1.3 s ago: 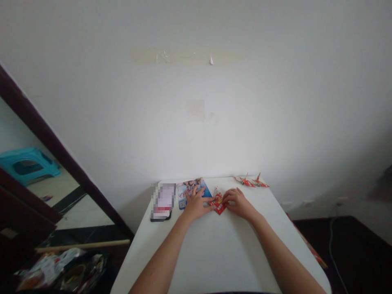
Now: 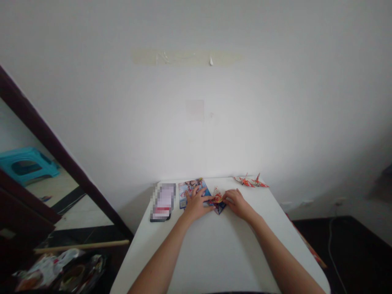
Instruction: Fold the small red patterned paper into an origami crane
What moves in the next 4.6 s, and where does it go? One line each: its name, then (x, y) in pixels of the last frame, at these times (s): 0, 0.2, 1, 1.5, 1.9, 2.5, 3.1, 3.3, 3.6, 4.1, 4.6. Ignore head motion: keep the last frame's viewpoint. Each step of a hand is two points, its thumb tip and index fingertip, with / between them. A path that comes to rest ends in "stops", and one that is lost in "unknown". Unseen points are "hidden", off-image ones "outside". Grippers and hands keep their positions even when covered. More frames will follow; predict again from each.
left hand: (215, 209)/(214, 199) (215, 209)/(214, 199) (214, 207)/(214, 201) (214, 201)/(214, 200) stops

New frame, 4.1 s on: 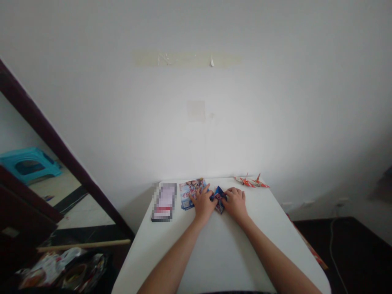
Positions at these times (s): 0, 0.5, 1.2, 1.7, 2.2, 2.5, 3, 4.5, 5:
small red patterned origami paper: (220, 200) (220, 200) (219, 200) (219, 200) (219, 201) (219, 201) (219, 201) (217, 207) (217, 208)
left hand: (214, 200)/(215, 199) (214, 200)/(214, 199) (214, 200)/(214, 199) (220, 209)/(214, 200) (220, 210)/(215, 199) (219, 211)/(215, 198) (220, 210)/(215, 198) (215, 198)/(215, 198) (215, 198)/(215, 198)

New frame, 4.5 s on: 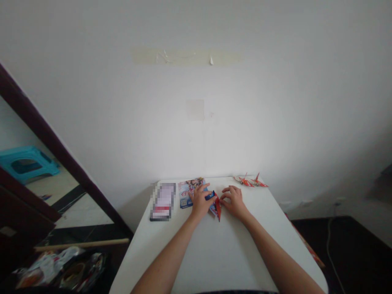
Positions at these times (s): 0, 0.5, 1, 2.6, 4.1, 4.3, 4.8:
left hand: (214, 197)/(214, 197) (214, 197)/(214, 198) (215, 195)/(215, 200) (210, 191)/(211, 190) (214, 201)/(213, 200) stops

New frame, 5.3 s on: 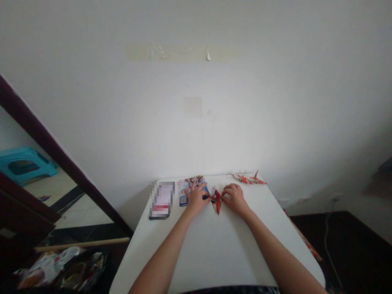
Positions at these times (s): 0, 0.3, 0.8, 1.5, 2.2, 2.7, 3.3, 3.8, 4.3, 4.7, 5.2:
right hand: (222, 197)/(222, 196) (222, 196)/(222, 196) (215, 201)/(221, 196) (217, 211)/(219, 196) (221, 195)/(220, 196) (221, 194)/(220, 191) (221, 190)/(220, 190) (220, 195)/(220, 196) (220, 196)/(219, 197) stops

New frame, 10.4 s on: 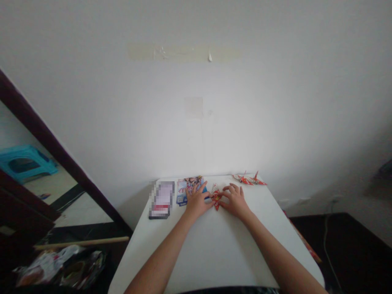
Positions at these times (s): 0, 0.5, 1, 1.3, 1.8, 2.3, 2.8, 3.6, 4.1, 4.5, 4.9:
left hand: (214, 203)/(212, 199) (216, 203)/(211, 198) (215, 209)/(211, 198) (213, 205)/(211, 198) (212, 202)/(213, 196) (211, 198)/(212, 198) stops
right hand: (219, 202)/(218, 195) (219, 202)/(217, 195) (219, 206)/(218, 195) (218, 211)/(218, 195) (224, 200)/(218, 194) (221, 198)/(219, 197) (220, 196)/(220, 197) stops

